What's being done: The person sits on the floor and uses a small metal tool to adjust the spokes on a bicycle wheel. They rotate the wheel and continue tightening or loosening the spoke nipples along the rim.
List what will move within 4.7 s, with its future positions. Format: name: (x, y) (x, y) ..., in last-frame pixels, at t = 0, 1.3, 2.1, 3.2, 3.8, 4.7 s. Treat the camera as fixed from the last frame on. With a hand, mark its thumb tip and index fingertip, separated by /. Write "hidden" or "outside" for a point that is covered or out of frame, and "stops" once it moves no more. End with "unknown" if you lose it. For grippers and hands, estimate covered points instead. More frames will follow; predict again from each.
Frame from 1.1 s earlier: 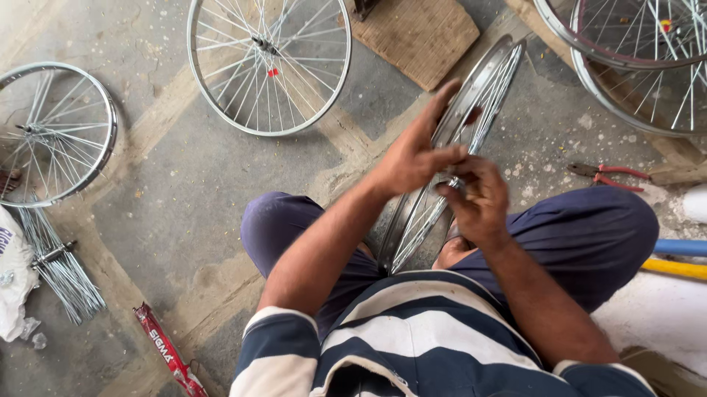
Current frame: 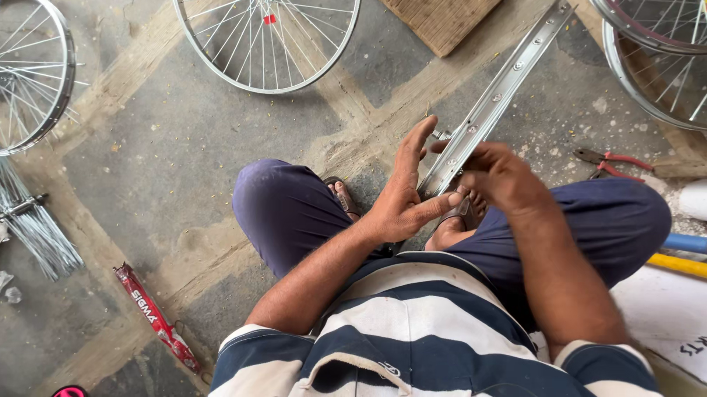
silver spoked bicycle wheel: (484, 119) (494, 119) (491, 118) (492, 118) (505, 125) (480, 120)
left hand: (457, 201)/(429, 121) (464, 206)/(438, 124) (466, 205)/(440, 122) (468, 210)/(434, 125) (476, 218)/(447, 130) (451, 184)/(418, 111)
right hand: (448, 185)/(430, 158) (475, 180)/(472, 155) (468, 190)/(471, 163) (457, 165)/(458, 145) (471, 188)/(453, 164) (436, 155)/(422, 139)

